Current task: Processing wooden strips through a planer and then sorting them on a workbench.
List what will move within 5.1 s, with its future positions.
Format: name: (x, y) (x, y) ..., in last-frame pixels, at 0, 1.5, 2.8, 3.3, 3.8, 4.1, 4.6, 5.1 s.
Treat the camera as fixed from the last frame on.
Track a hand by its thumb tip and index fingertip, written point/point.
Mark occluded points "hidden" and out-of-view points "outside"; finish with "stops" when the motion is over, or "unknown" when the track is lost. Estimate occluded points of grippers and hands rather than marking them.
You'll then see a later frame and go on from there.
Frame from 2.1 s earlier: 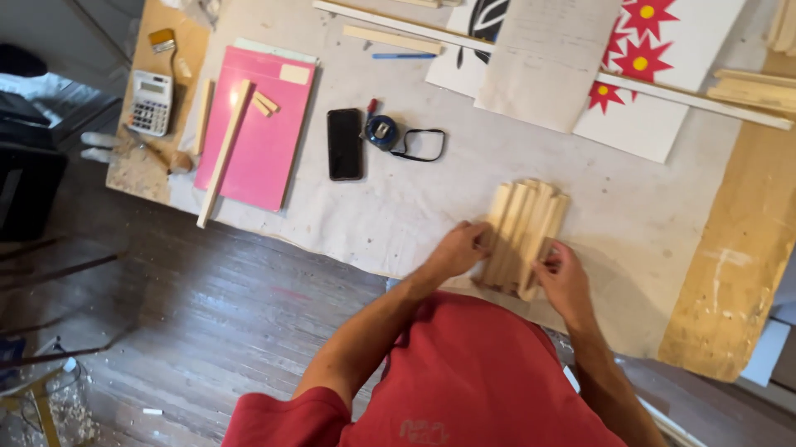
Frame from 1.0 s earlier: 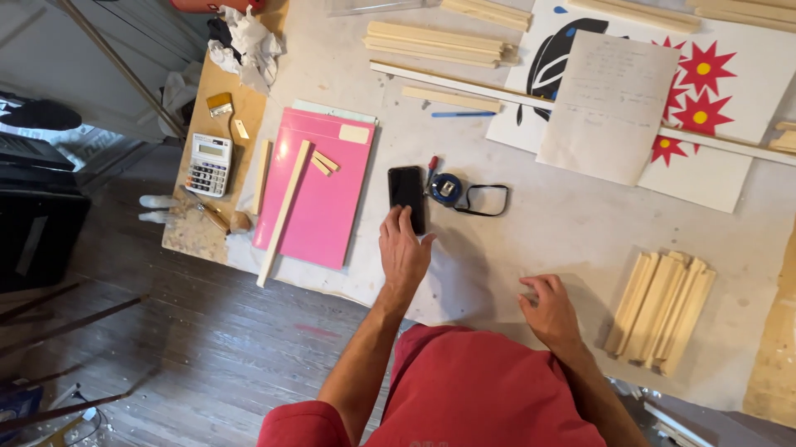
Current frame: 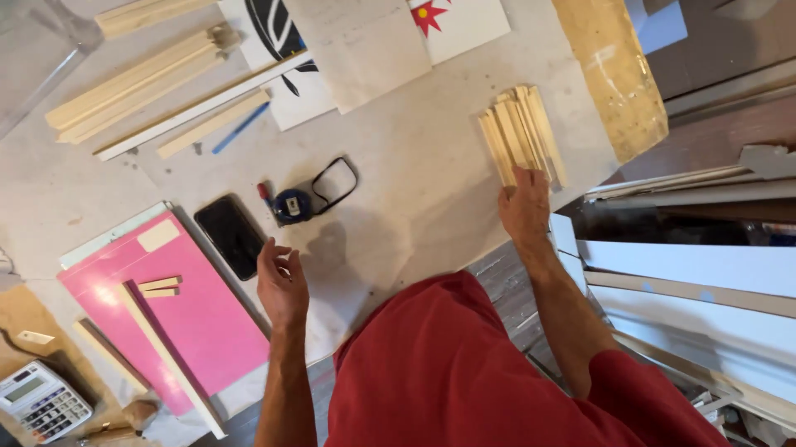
short wooden strip: hidden (500, 149) (388, 225) (403, 213) (420, 221) (429, 227) (422, 199) (428, 198)
short wooden strip: hidden (506, 153) (448, 191) (408, 212) (423, 221) (431, 227) (425, 199) (432, 199)
left hand: (293, 253)/(271, 240) (382, 243)/(376, 234) (400, 231)/(405, 228) (401, 226)/(365, 199) (408, 210)/(378, 183) (413, 195)/(390, 169) (405, 159)/(389, 130) (414, 157)/(400, 124)
right hand: (503, 191)/(513, 169) (489, 174)/(503, 175) (451, 189)/(440, 150) (424, 224)/(402, 207) (433, 229)/(412, 209) (437, 238)/(417, 208) (457, 268)/(444, 218) (455, 263)/(446, 224)

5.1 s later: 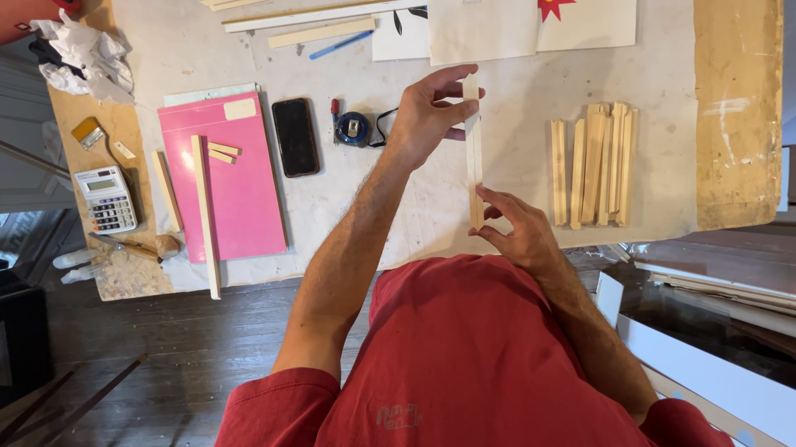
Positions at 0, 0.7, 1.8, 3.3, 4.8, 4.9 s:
short wooden strip: (473, 154) (470, 160) (451, 189) (462, 179) (471, 152) (458, 146)
short wooden strip: (475, 154) (472, 159) (447, 188) stops
short wooden strip: (577, 174) (577, 174) (580, 159) (464, 176) (472, 152) (483, 160)
left hand: (475, 103)/(476, 69) (466, 111)/(467, 83) (445, 146)/(438, 119) (455, 132)/(448, 102) (470, 106)/(469, 77) (458, 99)/(453, 71)
right hand: (473, 232)/(480, 189) (466, 245)/(475, 187) (571, 195)/(580, 197) (463, 187)/(457, 155) (469, 162)/(470, 128) (480, 170)/(482, 162)

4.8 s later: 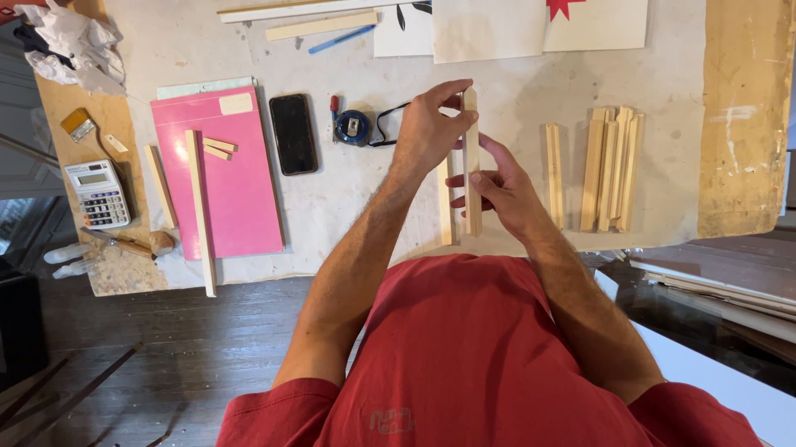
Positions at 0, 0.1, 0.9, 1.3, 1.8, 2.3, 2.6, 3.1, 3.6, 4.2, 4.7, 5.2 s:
short wooden strip: (471, 161) (459, 153) (472, 173) (469, 176) (473, 173) (474, 179) (473, 168) (474, 163) (465, 151) (474, 162) (472, 174) (481, 177)
short wooden strip: (473, 164) (484, 168) (505, 179) stops
short wooden strip: hidden hidden (618, 150) (542, 177) (481, 171) (476, 178) (475, 168) (477, 162) (452, 185) (451, 198) stops
short wooden strip: hidden hidden hidden hidden (596, 161) (596, 161) (596, 161) (596, 161) (596, 161) (596, 161) (603, 148) (520, 174)
left hand: (472, 114)/(471, 83) (460, 106)/(456, 76) (467, 130)/(464, 98) (469, 133)/(465, 101) (470, 132)/(464, 99) (473, 134)/(468, 101) (470, 122)/(465, 88) (471, 117)/(470, 87) (455, 109)/(451, 76) (465, 120)/(458, 86) (465, 131)/(461, 97) (482, 141)/(480, 107)
right hand: (469, 172)/(471, 135) (481, 177)/(483, 168) (588, 190)/(604, 191) (564, 162)/(552, 147) (477, 185)/(483, 157) (472, 187)/(479, 160) (467, 179)/(476, 152) (469, 176)/(477, 150) (432, 201)/(455, 191) (574, 194)/(599, 184) (598, 179)/(596, 176) (521, 158)/(517, 141)

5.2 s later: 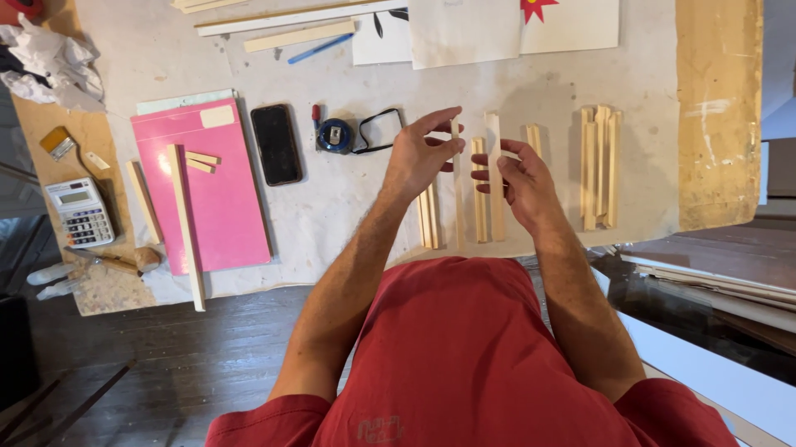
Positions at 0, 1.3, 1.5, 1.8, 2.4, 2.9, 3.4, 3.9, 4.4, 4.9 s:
short wooden strip: (458, 181) (458, 170) (463, 175) (462, 176) (453, 162) (456, 172) (434, 177) stops
short wooden strip: (495, 176) (460, 169) (467, 174) (463, 175) (454, 162) (457, 172) (435, 177) stops
pair of short wooden strips: hidden hidden hidden hidden hidden hidden (583, 133) (506, 188) (439, 235) (399, 216)
left hand: (461, 144)/(457, 111) (446, 122)/(435, 91) (455, 131)/(446, 99) (458, 135)/(452, 103) (452, 117)/(452, 87) (453, 136)/(448, 103) (438, 175)/(418, 148) (453, 219)/(450, 205) (421, 249)/(418, 238) (380, 243)/(383, 234)
right hand: (500, 160)/(496, 142) (479, 216)/(476, 195) (475, 217)/(475, 195) (466, 218)/(468, 195) (454, 201)/(459, 183) (448, 205)/(462, 189) (586, 163)/(595, 145) (452, 201)/(448, 198) (459, 228)/(457, 217) (502, 209)/(507, 195)

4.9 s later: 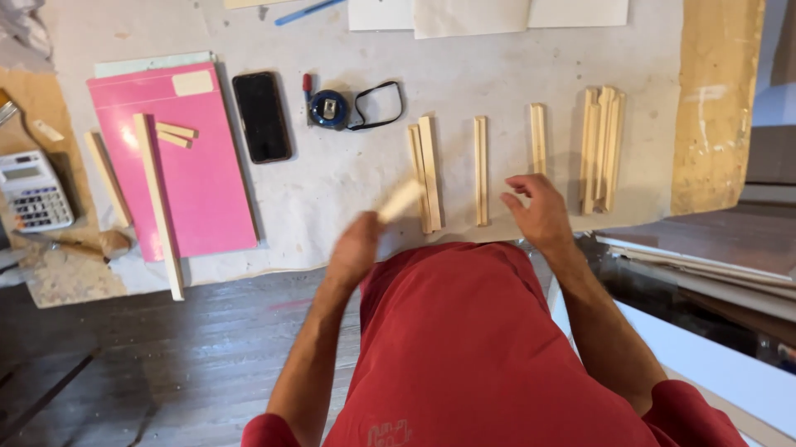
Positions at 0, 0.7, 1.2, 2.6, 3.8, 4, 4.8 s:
short wooden strip: (481, 171) (481, 171) (498, 179) (528, 193) (552, 204) (552, 202) (547, 186)
short wooden strip: (539, 144) (539, 144) (539, 144) (531, 183) (532, 196) (534, 195) (538, 184)
pair of short wooden strips: (398, 202) (313, 181) (317, 201) stops
left hand: (376, 230)/(379, 221) (336, 206)/(314, 194) (468, 187)/(476, 181) (501, 192)/(494, 178) (506, 151)/(502, 110) (508, 145)/(505, 107) (509, 137)/(506, 99)
right hand: (502, 196)/(508, 182) (487, 182)/(503, 183) (484, 187)/(472, 185) (528, 177)/(538, 164) (507, 222)/(504, 180) (506, 222)/(508, 174) (503, 204)/(510, 163)

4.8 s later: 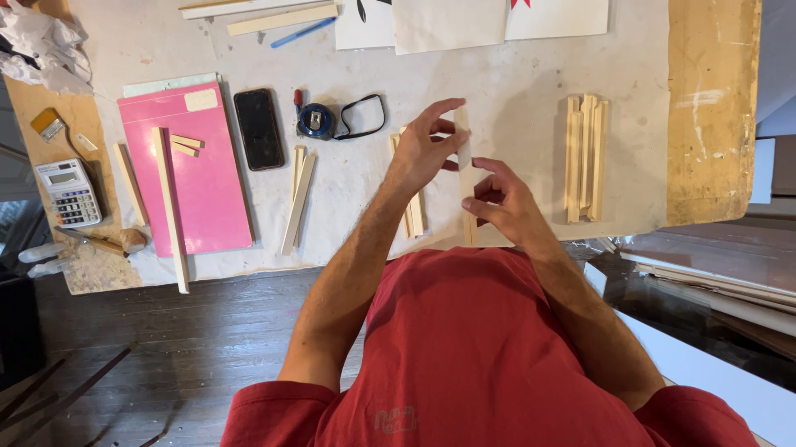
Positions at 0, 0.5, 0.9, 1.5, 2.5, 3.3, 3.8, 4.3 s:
pair of short wooden strips: hidden hidden hidden (512, 220) (493, 153) (474, 193) (479, 182) (479, 174)
left hand: (462, 136)/(460, 100) (438, 144)/(427, 112) (434, 166)/(425, 141) (472, 182)/(506, 165) (485, 213)/(485, 183) (472, 161)/(467, 115) (478, 145)/(476, 103) (480, 136)/(475, 94)
right hand: (465, 203)/(473, 163) (461, 201)/(468, 171) (556, 183)/(582, 169) (501, 215)/(497, 203) (493, 165)/(503, 149) (466, 213)/(474, 188) (471, 198)/(481, 173) (476, 188)/(484, 168)

